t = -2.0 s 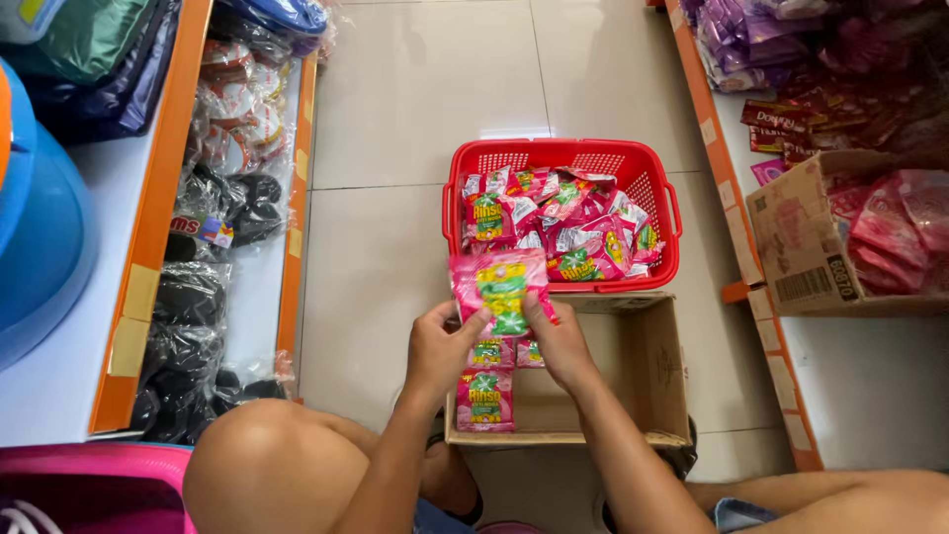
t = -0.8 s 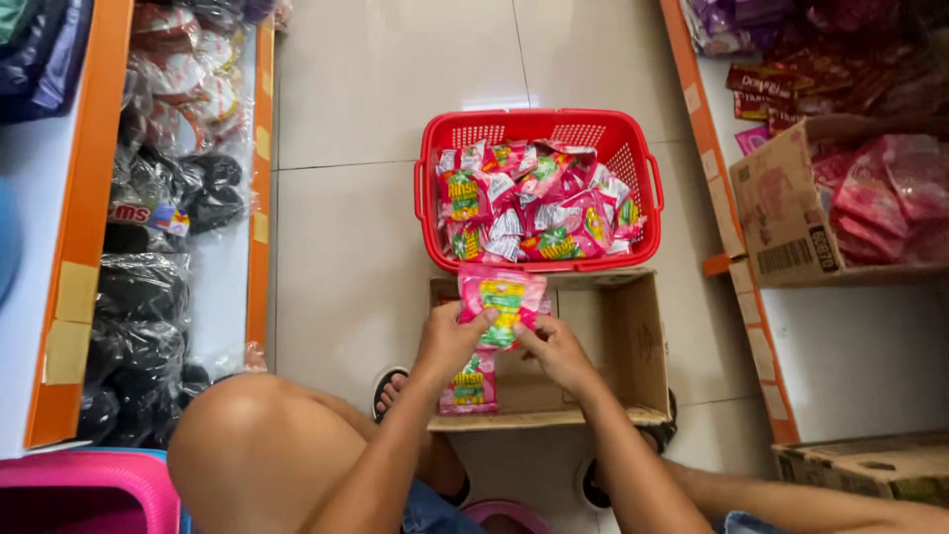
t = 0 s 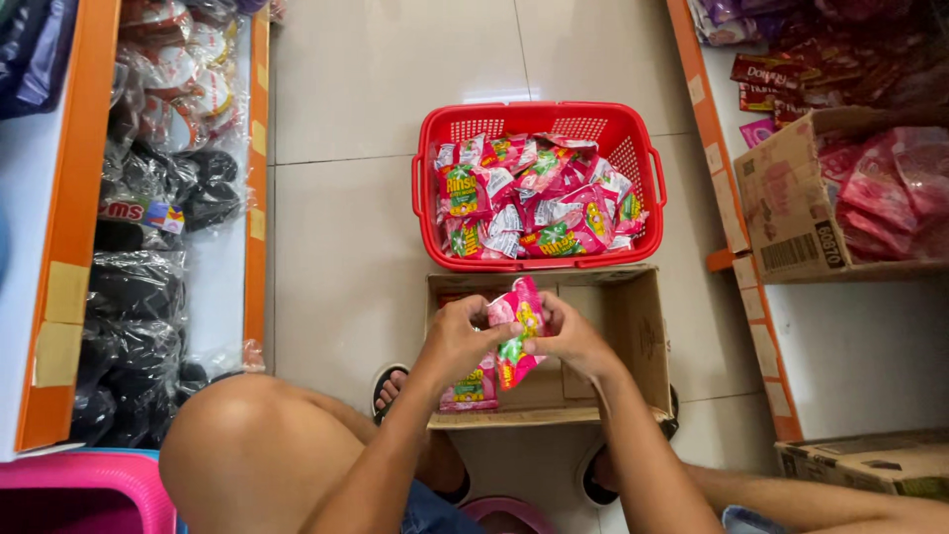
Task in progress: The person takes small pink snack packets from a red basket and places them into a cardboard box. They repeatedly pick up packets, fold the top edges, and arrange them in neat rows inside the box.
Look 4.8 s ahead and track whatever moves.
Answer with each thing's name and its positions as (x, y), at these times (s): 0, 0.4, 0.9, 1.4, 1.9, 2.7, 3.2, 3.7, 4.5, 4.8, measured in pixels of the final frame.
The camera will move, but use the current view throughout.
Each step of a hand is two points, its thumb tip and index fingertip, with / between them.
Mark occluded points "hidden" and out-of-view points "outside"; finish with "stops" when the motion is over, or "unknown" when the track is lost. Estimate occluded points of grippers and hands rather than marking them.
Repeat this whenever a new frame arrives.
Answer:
pink Rinso packet: (516, 329) (524, 310) (525, 316) (517, 308) (518, 324) (528, 321) (522, 325) (527, 321) (529, 358) (525, 379)
left hand: (517, 334)/(501, 330) (520, 327)/(499, 305) (520, 329)/(505, 329) (499, 330)/(497, 309) (504, 345)/(498, 329) (534, 325)/(511, 302) (522, 300)/(505, 336) (530, 306)/(515, 323) (501, 327)/(491, 299) (503, 333)/(492, 306)
right hand: (515, 355)/(516, 303) (510, 328)/(516, 306) (512, 327)/(512, 302) (514, 334)/(511, 301) (508, 356)/(514, 323) (531, 313)/(530, 302) (531, 300)/(530, 322) (511, 343)/(517, 311) (543, 342)/(536, 332) (525, 363)/(524, 353)

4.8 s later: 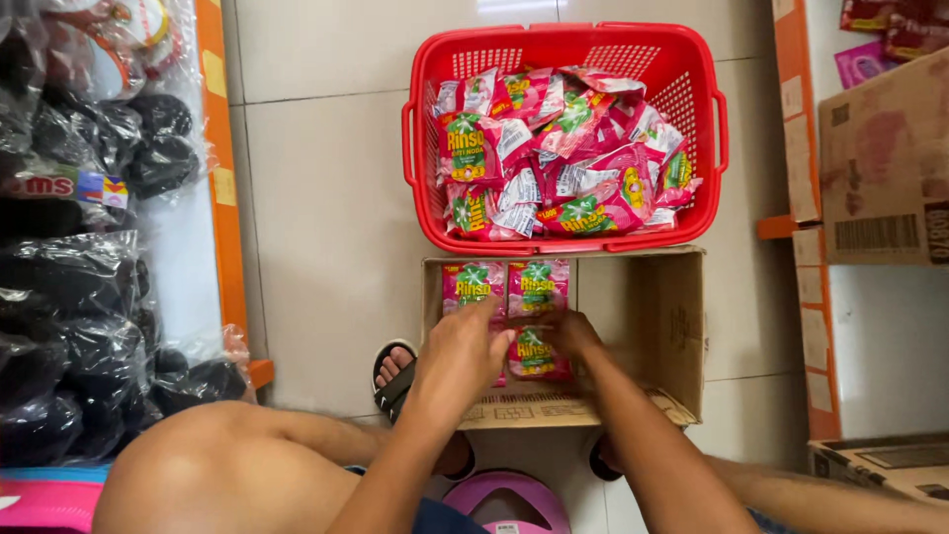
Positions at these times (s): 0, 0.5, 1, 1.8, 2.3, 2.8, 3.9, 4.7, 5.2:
pink Rinso packet: (578, 217) (578, 217) (578, 217) (578, 217) (597, 202) (519, 323) (503, 334) (570, 313) (604, 286)
left hand: (510, 339)/(498, 301) (506, 335)/(501, 301) (503, 332)/(496, 299) (500, 346)/(494, 313) (493, 351)/(488, 325) (521, 343)/(466, 268) (484, 311)/(473, 306) (489, 339)/(469, 310) (500, 350)/(485, 325)
right hand: (536, 336)/(535, 324) (543, 338)/(551, 320) (557, 337)/(562, 323) (565, 227)/(573, 222) (599, 215)/(602, 200) (557, 288)/(576, 268) (527, 324)/(540, 297) (582, 317)/(588, 302) (613, 303)/(615, 300)

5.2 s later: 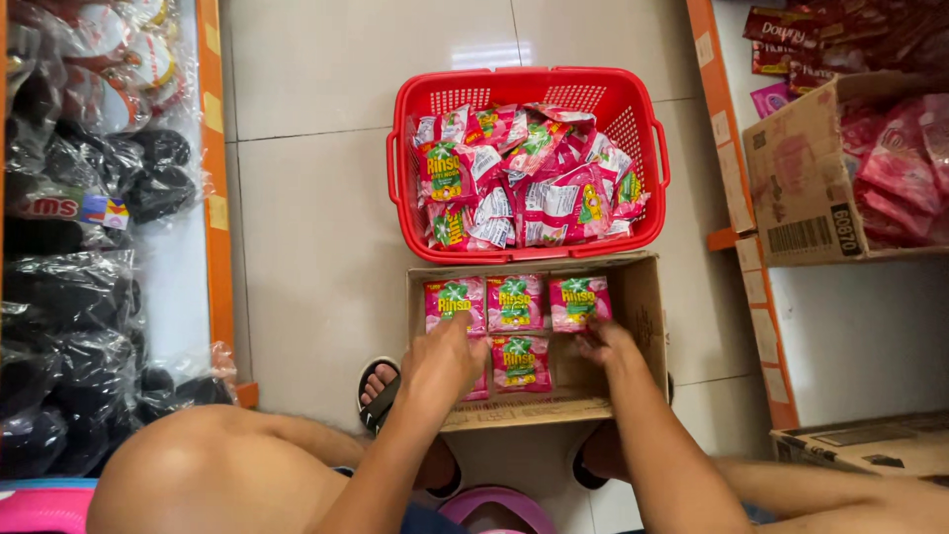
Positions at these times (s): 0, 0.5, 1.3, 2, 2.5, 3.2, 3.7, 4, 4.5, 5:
pink Rinso packet: (549, 208) (549, 208) (549, 208) (549, 208) (555, 203) (498, 281) (486, 299) (489, 303) (499, 310) (496, 330)
left hand: (483, 346)/(469, 327) (485, 346)/(472, 326) (487, 344)/(473, 323) (489, 348)/(477, 326) (490, 353)/(478, 328) (470, 278)/(486, 287) (476, 293)/(458, 303) (471, 296)/(444, 316) (486, 312)/(475, 271) (499, 353)/(486, 322)
right hand: (588, 319)/(590, 317) (572, 320)/(584, 323) (554, 323)/(571, 293) (545, 320)/(547, 312) (560, 230)/(568, 180) (510, 305)/(514, 305) (522, 310)/(524, 296) (540, 307)/(520, 296) (496, 334)/(502, 309) (496, 357)/(509, 345)

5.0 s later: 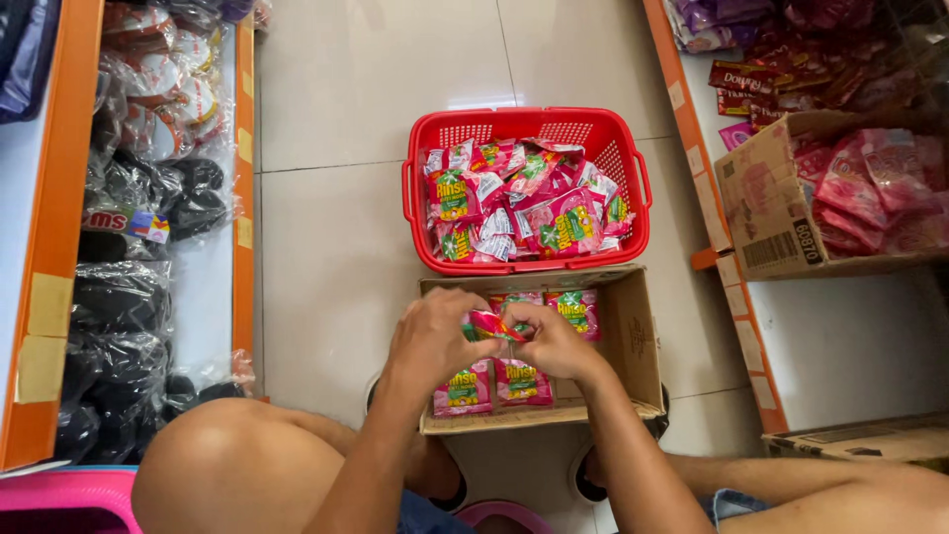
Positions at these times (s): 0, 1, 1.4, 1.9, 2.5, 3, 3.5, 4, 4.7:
pink Rinso packet: (495, 326) (500, 320) (501, 320) (503, 327) (506, 318) (524, 305) (529, 292) (530, 297) (503, 297)
left hand: (499, 341)/(487, 314) (493, 321)/(479, 318) (499, 338)/(500, 313) (497, 340)/(495, 324) (503, 332)/(493, 311) (528, 317)/(492, 281) (529, 329)/(504, 310) (516, 304)/(501, 324) (514, 300)/(497, 331)
right hand: (496, 350)/(508, 338) (496, 345)/(498, 325) (517, 343)/(522, 334) (502, 354)/(491, 336) (492, 349)/(498, 334) (510, 314)/(511, 300) (560, 280)/(531, 272) (526, 297)/(530, 285) (529, 284)/(519, 285)

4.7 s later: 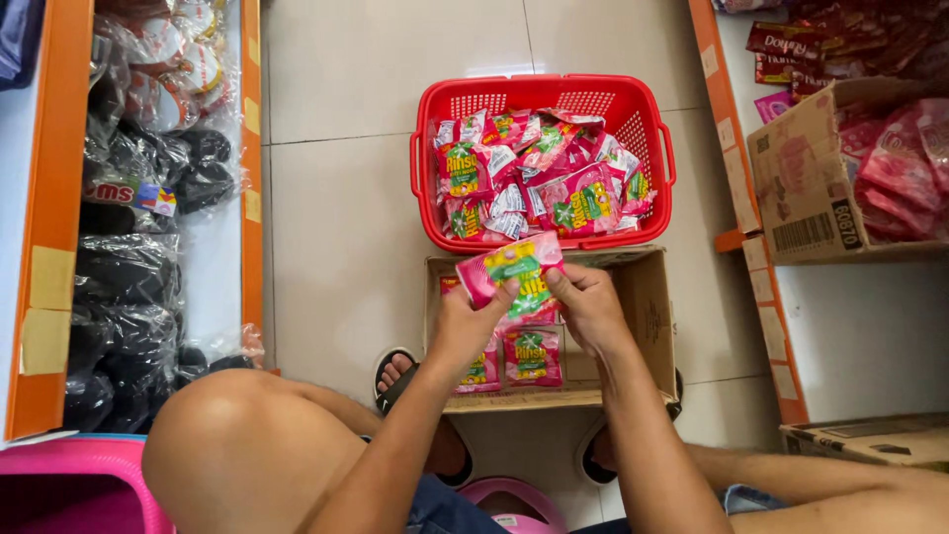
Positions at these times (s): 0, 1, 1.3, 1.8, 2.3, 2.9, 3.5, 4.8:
pink Rinso packet: (513, 277) (508, 268) (510, 270) (510, 274) (521, 290) (520, 283) (524, 291) (548, 294)
left hand: (522, 282)/(504, 314) (529, 287)/(513, 279) (540, 294)/(520, 278) (516, 296)/(504, 297) (507, 279)/(481, 330) (519, 287)/(498, 281) (513, 280)/(496, 302) (542, 311)/(525, 303)
right hand: (540, 265)/(529, 266) (549, 272)/(534, 274) (543, 281)/(529, 275) (537, 282)/(527, 271) (529, 282)/(527, 274) (516, 289)/(521, 280) (536, 264)/(526, 290) (551, 301)/(554, 277)

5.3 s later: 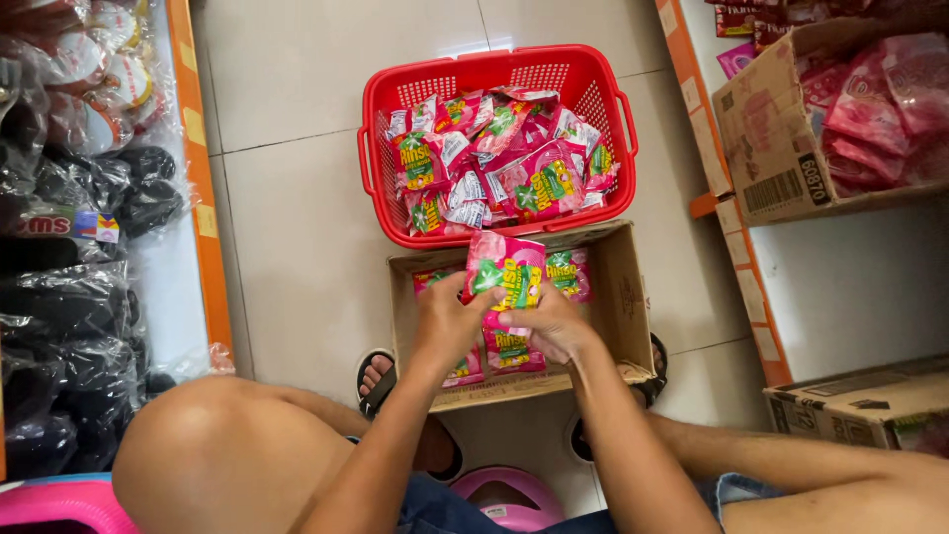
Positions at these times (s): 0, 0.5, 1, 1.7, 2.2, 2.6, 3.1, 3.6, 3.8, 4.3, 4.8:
pink Rinso packet: (504, 277) (513, 272) (507, 289) (546, 302) (571, 336) (573, 340) (571, 329) stops
pink Rinso packet: (543, 184) (543, 184) (543, 184) (543, 184) (543, 184) (543, 184) (543, 184) (543, 184) (543, 184) (543, 177) (489, 250)
left hand: (501, 289)/(488, 291) (513, 311)/(492, 287) (486, 318)/(475, 308) (476, 307)/(461, 262) (479, 312)/(470, 277) (478, 312)/(470, 280) (482, 327)/(475, 300) (482, 329)/(476, 301) (482, 327)/(476, 299) (477, 323)/(472, 294) (457, 262)/(446, 252)
right hand: (498, 318)/(497, 291) (496, 322)/(501, 280) (528, 310)/(538, 251) (565, 299)/(564, 285) (579, 322)/(585, 316) (598, 319)/(597, 314) (558, 353)/(569, 338) (552, 211)/(559, 208) (557, 179)/(584, 148) (555, 175)/(566, 179) (508, 239)/(514, 230)

